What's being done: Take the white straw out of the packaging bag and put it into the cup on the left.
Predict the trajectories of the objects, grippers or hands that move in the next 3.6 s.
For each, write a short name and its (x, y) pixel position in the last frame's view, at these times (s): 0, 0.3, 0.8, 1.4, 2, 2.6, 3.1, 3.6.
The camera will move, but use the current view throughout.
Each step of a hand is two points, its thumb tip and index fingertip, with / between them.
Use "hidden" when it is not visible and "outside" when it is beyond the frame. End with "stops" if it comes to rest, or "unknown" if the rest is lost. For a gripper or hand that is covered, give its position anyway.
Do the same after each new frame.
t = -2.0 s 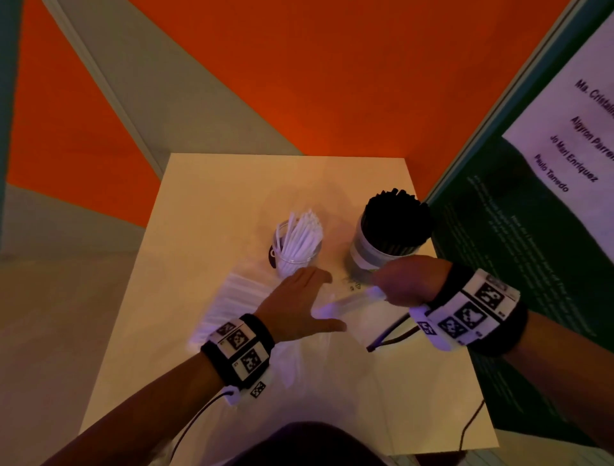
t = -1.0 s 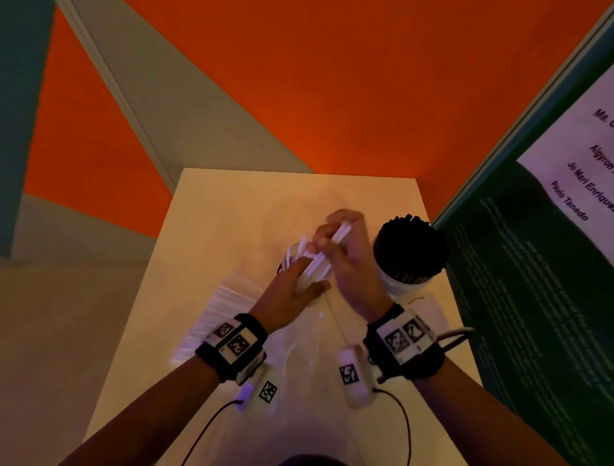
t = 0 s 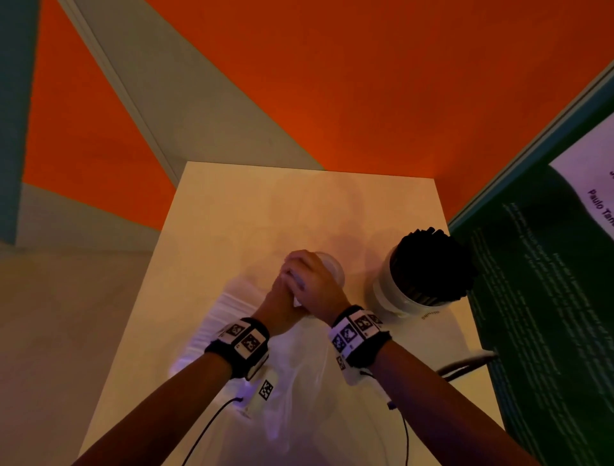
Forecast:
clear plastic straw bag: (273, 356) (273, 356) (273, 356) (264, 395) (264, 407) (289, 402) stops
bunch of white straws: hidden hidden hidden hidden hidden (375, 364) (339, 327) (334, 270)
left hand: (313, 305)/(300, 270) (325, 306)/(305, 257) (313, 366)/(286, 326) (298, 374)/(290, 372) (305, 374)/(296, 372) (364, 395)/(343, 346) (323, 336)/(320, 329) (331, 293)/(319, 265)
right hand: (282, 275)/(281, 269) (326, 247)/(318, 240) (331, 282)/(332, 261) (283, 376)/(283, 376) (293, 378)/(293, 371) (413, 351)/(410, 353) (345, 282)/(338, 301) (339, 258)/(344, 246)

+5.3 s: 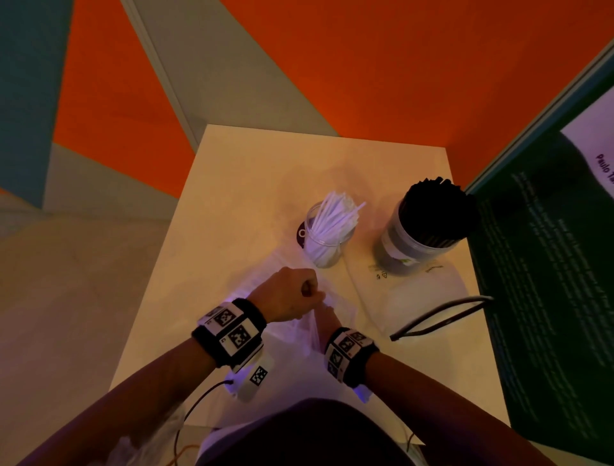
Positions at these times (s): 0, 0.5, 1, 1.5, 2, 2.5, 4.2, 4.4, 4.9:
clear plastic straw bag: (286, 334) (290, 326) (313, 321) (313, 321) (313, 321) (313, 321) (294, 336) (299, 333) (311, 321)
bunch of white straws: hidden hidden (408, 274) (368, 237) (359, 189) (342, 210) hidden hidden hidden
left hand: (323, 293)/(311, 295) (327, 291)/(314, 292) (371, 303)/(344, 279) (348, 251)/(350, 238) (363, 213)/(354, 184) (331, 256)/(306, 207) (332, 295)/(324, 291) (333, 297)/(323, 292) (394, 301)/(384, 246)

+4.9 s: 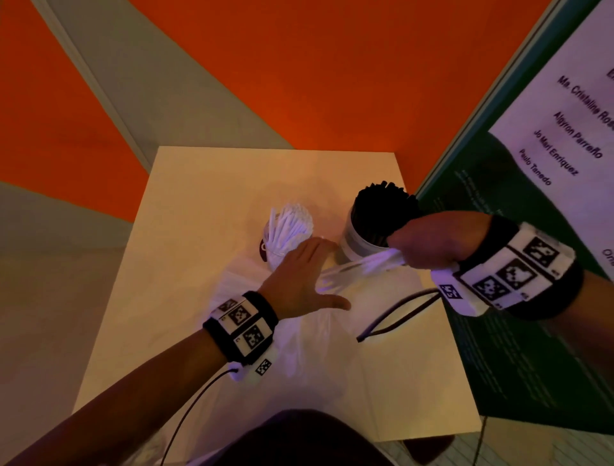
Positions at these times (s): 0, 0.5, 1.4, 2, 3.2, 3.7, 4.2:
clear plastic straw bag: (293, 336) (293, 336) (293, 336) (293, 336) (293, 336) (270, 357) (259, 359)
bunch of white straws: (360, 268) (297, 257) hidden hidden hidden hidden hidden
left hand: (349, 303)/(337, 252) (299, 266)/(295, 264) (289, 257)/(255, 203) (296, 252)/(289, 214) (281, 269)/(248, 229) (296, 326)/(287, 327) (283, 319)/(276, 323)
right hand: (400, 259)/(398, 266) (296, 214)/(284, 234) (297, 227)/(317, 196) (264, 218)/(268, 209) (312, 216)/(310, 209) (289, 331)/(290, 333) (281, 324)/(279, 317)

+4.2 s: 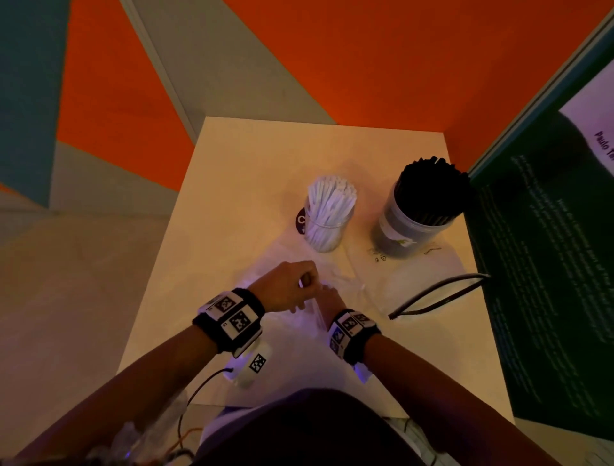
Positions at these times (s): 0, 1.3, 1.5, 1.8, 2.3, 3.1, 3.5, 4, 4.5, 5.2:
clear plastic straw bag: (290, 325) (310, 306) (310, 306) (310, 306) (310, 306) (310, 306) (310, 306) (298, 324) (292, 324) (314, 307)
bunch of white straws: hidden (334, 225) (335, 199) (362, 153) hidden hidden hidden hidden hidden hidden
left hand: (320, 285)/(313, 288) (329, 233)/(333, 229) (332, 212)/(335, 212) (344, 204)/(325, 161) (335, 226)/(305, 177) (338, 229)/(321, 188) (340, 266)/(313, 240) (327, 290)/(330, 277) (320, 285)/(324, 268) (381, 278)/(373, 225)
right hand: (314, 294)/(312, 288) (344, 181)/(329, 193) (345, 163)/(350, 147) (365, 134)/(371, 111) (322, 195)/(328, 175) (317, 193)/(320, 177) (348, 204)/(344, 191) (318, 306)/(319, 301) (313, 305)/(312, 294) (440, 227)/(442, 240)

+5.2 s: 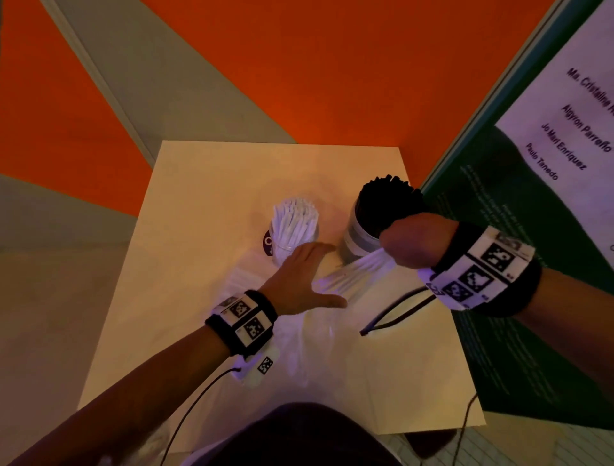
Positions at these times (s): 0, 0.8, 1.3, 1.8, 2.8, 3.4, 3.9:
clear plastic straw bag: (290, 334) (290, 334) (290, 334) (277, 336) (268, 331) (282, 327) (278, 318)
bunch of white straws: (360, 272) (290, 216) (300, 203) hidden hidden hidden hidden
bunch of white straws: hidden hidden hidden hidden hidden (328, 287) (329, 246)
left hand: (345, 300)/(334, 246) (296, 229)/(300, 212) (290, 264)/(278, 251) (306, 306)/(290, 301) (287, 288)/(282, 292) (310, 293)/(295, 293) (336, 252)/(343, 242)
right hand: (395, 246)/(398, 258) (277, 201)/(278, 184) (302, 176)/(292, 168) (314, 239)/(299, 243) (286, 314)/(284, 311) (358, 276)/(369, 286) (337, 234)/(348, 230)

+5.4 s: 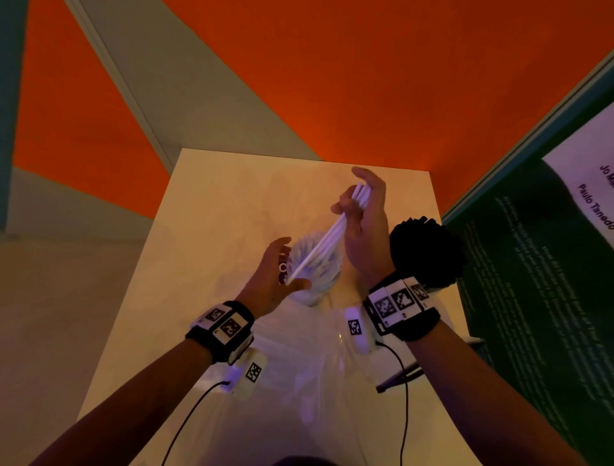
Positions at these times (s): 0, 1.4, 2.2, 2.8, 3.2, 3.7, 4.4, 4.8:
clear plastic straw bag: (290, 360) (290, 360) (290, 360) (284, 399) (271, 398) (286, 391) (295, 384) (295, 384)
bunch of white straws: hidden hidden hidden hidden hidden (331, 347) (330, 292) (331, 243)
left hand: (309, 280)/(288, 237) (333, 276)/(328, 229) (302, 289)/(280, 219) (319, 365)/(305, 367) (306, 356)/(298, 358) (316, 351)/(296, 344) (341, 292)/(351, 310) (334, 276)/(331, 254)
right hand: (350, 193)/(352, 171) (299, 284)/(305, 247) (319, 290)/(346, 235) (310, 370)/(304, 356) (303, 354)/(300, 338) (358, 346)/(356, 342) (318, 256)/(313, 256) (331, 225)/(334, 206)

